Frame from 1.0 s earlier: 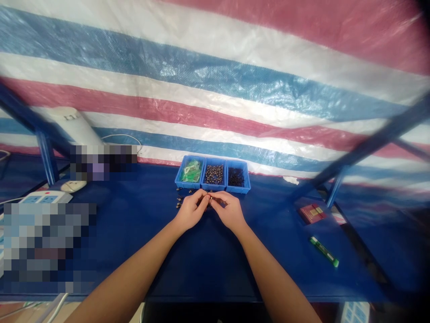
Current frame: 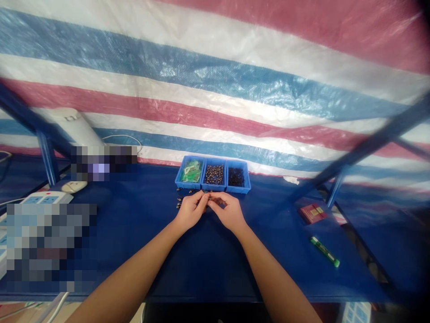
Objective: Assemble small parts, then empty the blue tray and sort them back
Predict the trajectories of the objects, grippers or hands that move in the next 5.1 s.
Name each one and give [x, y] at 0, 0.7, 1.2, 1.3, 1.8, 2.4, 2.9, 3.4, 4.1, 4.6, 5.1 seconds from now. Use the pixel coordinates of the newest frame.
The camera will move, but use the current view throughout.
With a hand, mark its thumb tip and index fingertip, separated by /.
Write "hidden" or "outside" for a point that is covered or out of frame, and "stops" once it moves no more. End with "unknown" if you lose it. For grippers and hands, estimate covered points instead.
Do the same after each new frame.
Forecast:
left hand: [208, 196]/[205, 207] [208, 197]/[208, 201] [209, 197]/[209, 203] [208, 197]/[206, 207] [208, 196]/[206, 208] [208, 195]/[204, 208] [210, 198]/[209, 200] [211, 199]/[213, 196] [209, 197]/[210, 197] stops
right hand: [210, 203]/[208, 196] [212, 200]/[209, 194] [212, 200]/[210, 194] [211, 201]/[209, 194] [211, 200]/[210, 194] [221, 200]/[222, 200] [217, 198]/[217, 189] [214, 199]/[214, 186] [214, 198]/[212, 192] stops

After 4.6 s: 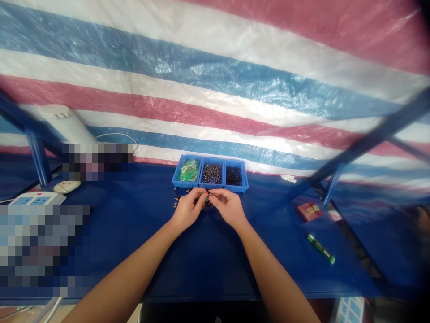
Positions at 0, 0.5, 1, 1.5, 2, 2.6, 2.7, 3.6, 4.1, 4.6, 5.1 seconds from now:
small black and gold connector: hidden hidden hidden hidden hidden hidden hidden [214, 203] [214, 201] [211, 194] [210, 193]
left hand: [206, 197]/[207, 196] [207, 197]/[207, 197] [207, 197]/[208, 198] [207, 198]/[207, 200] [206, 197]/[204, 206] [207, 197]/[204, 207] [207, 197]/[205, 206] [208, 198]/[205, 206] [207, 198]/[206, 206] [208, 197]/[209, 193] [208, 198]/[209, 196]
right hand: [211, 198]/[209, 193] [211, 198]/[209, 192] [211, 198]/[209, 193] [211, 198]/[209, 193] [216, 196]/[213, 188] [216, 205]/[213, 204] [217, 204]/[213, 202] [217, 204]/[215, 201] [216, 203]/[215, 202] [215, 196]/[211, 193] [213, 196]/[209, 191]

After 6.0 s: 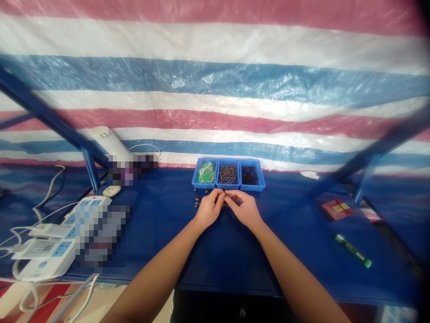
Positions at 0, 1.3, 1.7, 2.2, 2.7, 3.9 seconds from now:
right hand: [228, 198]/[225, 193] [229, 196]/[226, 193] [228, 197]/[225, 193] [229, 197]/[226, 192] [227, 198]/[225, 193] [231, 202]/[231, 203]

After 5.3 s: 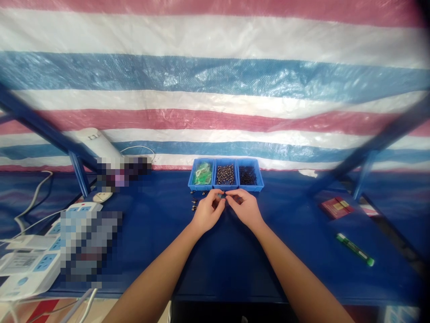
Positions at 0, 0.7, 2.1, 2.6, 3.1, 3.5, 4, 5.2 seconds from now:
left hand: [224, 201]/[224, 195] [223, 199]/[223, 194] [221, 199]/[222, 199] [220, 197]/[222, 201] [220, 198]/[222, 203] [219, 197]/[220, 205] [218, 196]/[218, 204] [219, 196]/[221, 201]
right hand: [229, 197]/[226, 193] [227, 197]/[225, 194] [225, 200]/[224, 196] [224, 202]/[222, 197] [224, 202]/[222, 197] [223, 202]/[222, 199] [225, 207]/[221, 201] [223, 203]/[221, 194]

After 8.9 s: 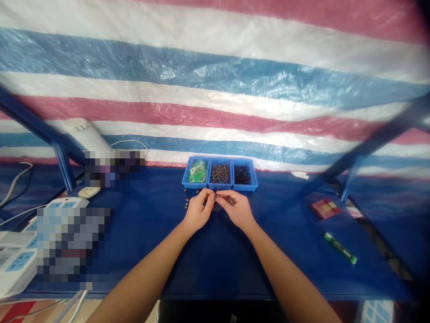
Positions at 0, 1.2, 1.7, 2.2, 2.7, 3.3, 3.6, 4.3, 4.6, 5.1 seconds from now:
small black plastic part: hidden hidden hidden [223, 201] [220, 192] stops
right hand: [218, 200]/[217, 195] [226, 198]/[222, 196] [222, 202]/[220, 201] [227, 201]/[222, 203] [223, 195]/[220, 192] stops

